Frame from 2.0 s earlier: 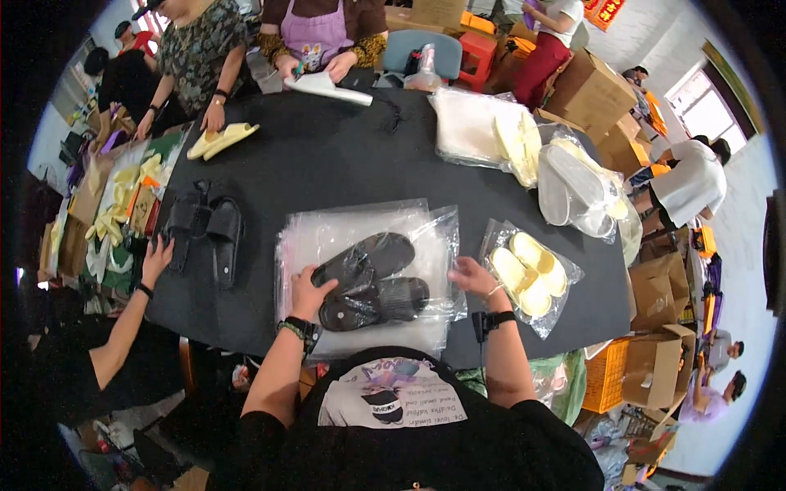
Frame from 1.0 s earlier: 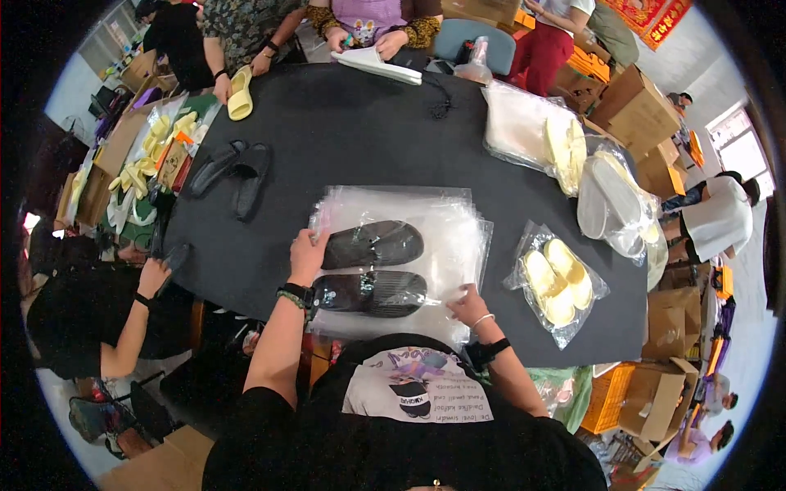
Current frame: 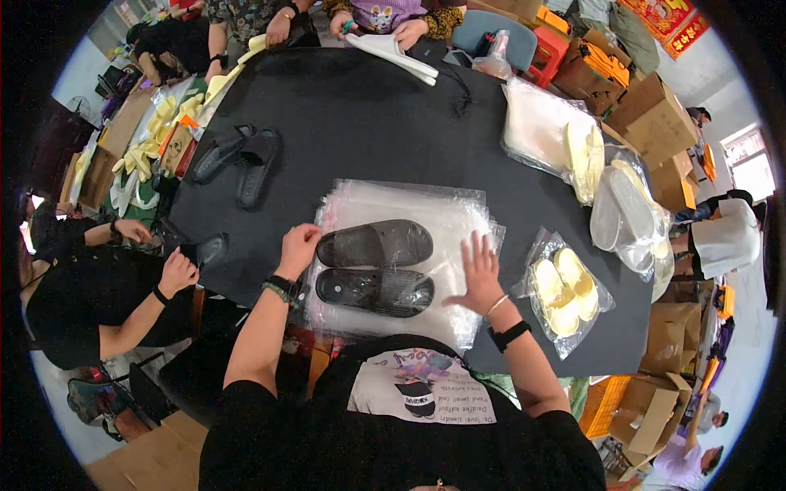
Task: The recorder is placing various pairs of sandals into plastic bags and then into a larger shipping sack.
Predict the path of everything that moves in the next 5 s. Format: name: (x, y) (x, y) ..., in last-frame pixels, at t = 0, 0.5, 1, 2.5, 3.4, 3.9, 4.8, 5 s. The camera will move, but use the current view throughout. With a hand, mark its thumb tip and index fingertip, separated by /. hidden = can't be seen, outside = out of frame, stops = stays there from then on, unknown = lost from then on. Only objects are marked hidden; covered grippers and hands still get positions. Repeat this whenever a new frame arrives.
pair of black sandals: (375, 268) (381, 267) (386, 268) (415, 274) (250, 205) (243, 184) stops
clear plastic bag: (399, 270) (403, 269) (401, 268) (416, 264) (405, 265) stops
pair of yellow sandals: (565, 291) (565, 291) (565, 291) (565, 291) (565, 291) (565, 291) (583, 261) (538, 235)
clear plastic bag: (564, 293) (564, 293) (564, 293) (564, 293) (564, 293) (564, 293) (579, 259) (539, 235)
left hand: (318, 232)/(316, 228) (348, 278)/(360, 254) (372, 275)/(392, 244) (416, 282)/(417, 271) (252, 200)/(244, 197) (369, 273)/(370, 243) (383, 302)/(388, 274) (380, 280)/(377, 255)
right hand: (446, 299)/(470, 239) (451, 321)/(463, 255) (451, 325)/(457, 263) (440, 340)/(448, 292) (444, 334)/(463, 275) (461, 310)/(479, 270) (559, 299)/(579, 285) (518, 297)/(541, 271)

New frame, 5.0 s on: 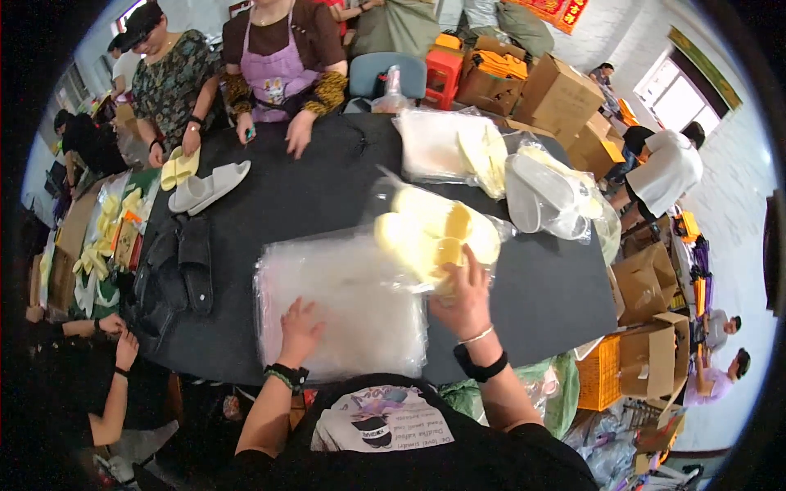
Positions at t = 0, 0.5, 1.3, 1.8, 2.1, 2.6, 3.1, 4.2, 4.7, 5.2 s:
pair of yellow sandals: (436, 236) (326, 312) (326, 312) (326, 312) (326, 312) (326, 312) (326, 312) (266, 307) (274, 294) (319, 313)
clear plastic bag: (436, 236) (340, 312) (336, 309) (341, 315) (342, 301) (352, 306) (339, 311) (351, 310) (354, 303) (343, 294)
left hand: (322, 327)/(312, 305) (268, 316)/(267, 318) (251, 292)/(243, 291) (262, 300)/(251, 289) (381, 334)/(385, 318) (396, 373)/(411, 351) (262, 321)/(260, 312) (262, 308)/(264, 304) (279, 306)/(276, 292) (314, 317)/(315, 312)
right hand: (439, 298)/(449, 266) (395, 327)/(412, 300) (397, 279)/(409, 263) (393, 247)/(394, 250) (398, 243)/(400, 246) (410, 251)/(414, 250) (402, 345)/(395, 282) (402, 349)/(398, 288) (392, 350)/(391, 293) (409, 354)/(409, 299)

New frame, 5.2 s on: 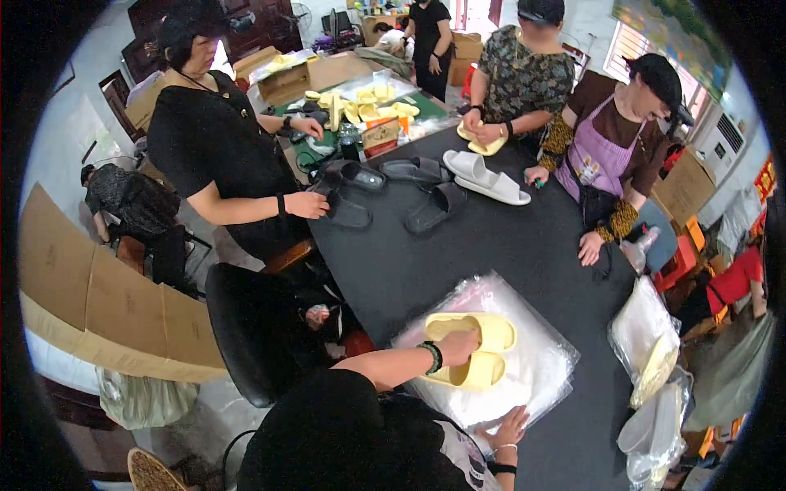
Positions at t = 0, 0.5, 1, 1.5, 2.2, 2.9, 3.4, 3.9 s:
pair of yellow sandals: (468, 350) (422, 195) (447, 216) stops
bunch of bagged white and yellow sandals: hidden hidden hidden outside outside outside outside (601, 490)
left hand: (467, 351)/(470, 348) (419, 204)/(418, 200) (457, 397)/(482, 376) (444, 387)/(479, 371) outside outside/(466, 487) outside outside/(552, 480)
right hand: (475, 437)/(521, 407) (473, 432)/(518, 401) (475, 430)/(517, 406) (492, 474)/(516, 479) outside outside outside outside

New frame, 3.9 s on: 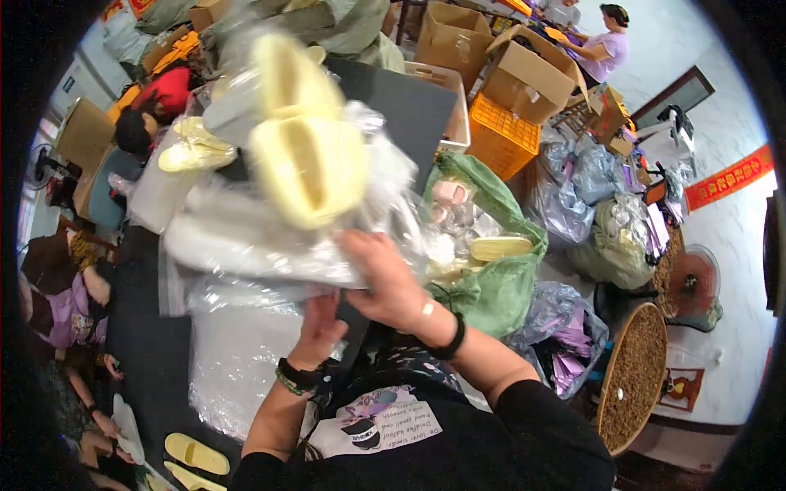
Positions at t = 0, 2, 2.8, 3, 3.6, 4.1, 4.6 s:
bunch of bagged white and yellow sandals: (301, 190) (251, 262) stops
large bunch of bagged yellow and white sandals: (491, 245) (477, 269) (474, 280) (469, 285) (461, 282) stops
left hand: (347, 323)/(316, 267) (474, 289)/(446, 285) (480, 310)/(455, 293) (461, 333)/(442, 302) (485, 324)/(462, 290) (460, 313)/(450, 310) (452, 312)/(444, 309)
right hand: (352, 288)/(340, 234) (502, 254)/(510, 262) (506, 284)/(501, 292) (498, 289)/(492, 299) (486, 292)/(477, 298) (490, 291)/(481, 296) (493, 289)/(484, 293)

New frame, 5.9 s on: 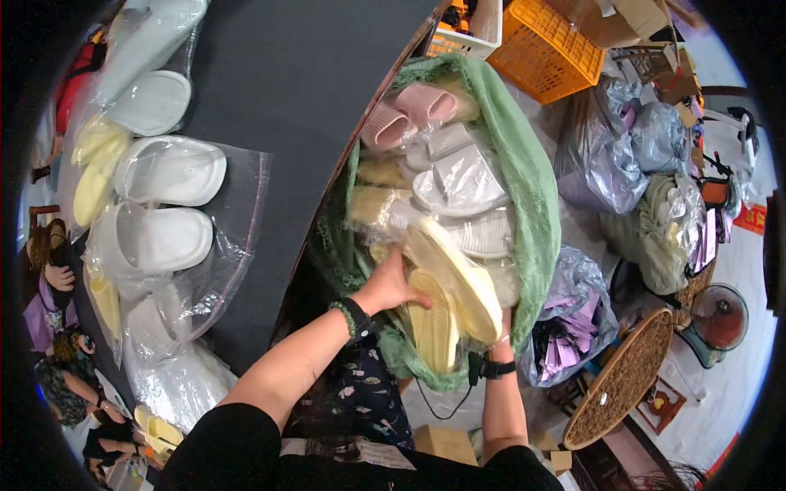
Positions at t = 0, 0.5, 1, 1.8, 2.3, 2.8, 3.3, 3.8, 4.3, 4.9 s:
large bunch of bagged yellow and white sandals: (445, 252) (505, 296) hidden (159, 120) (112, 181) (122, 189) stops
left hand: (429, 304)/(409, 244) (423, 405)/(438, 308) unknown
right hand: (497, 300)/(488, 286) (526, 389)/(507, 362) outside (211, 31)/(225, 29) unknown

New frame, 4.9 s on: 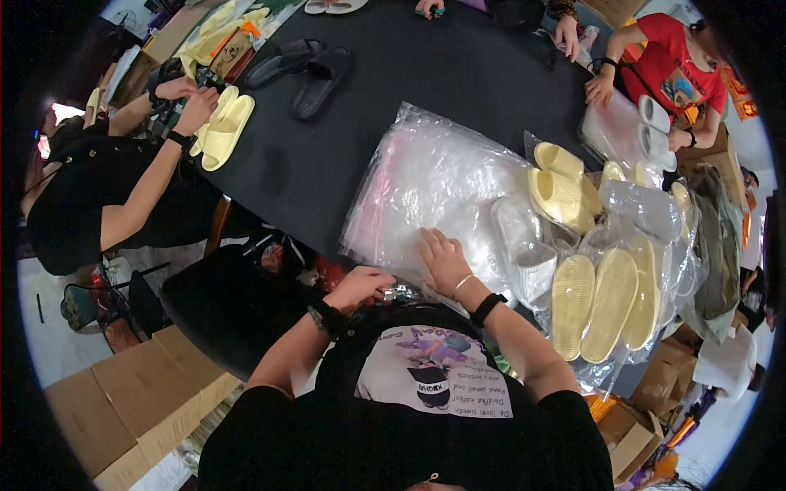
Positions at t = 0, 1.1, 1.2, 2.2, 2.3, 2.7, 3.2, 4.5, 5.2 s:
bagged pair of white sandals: (526, 249) (526, 249) (526, 249) (526, 249) (526, 249) (526, 249) (524, 244) (453, 209) (441, 229)
left hand: (392, 275)/(394, 283) (362, 225)/(367, 229) (361, 222)/(368, 225) (412, 264)/(429, 236) (412, 264)/(431, 237) (410, 263)/(430, 236) (417, 263)/(437, 235) (407, 231)/(401, 221) (381, 214)/(370, 203)
right hand: (426, 272)/(420, 246) (450, 260)/(446, 250) (447, 261)/(443, 252) (547, 213)/(548, 188) (555, 211)/(552, 190) (550, 223)/(557, 197) (519, 284)/(534, 260) (487, 285)/(484, 270) (509, 268)/(523, 262)

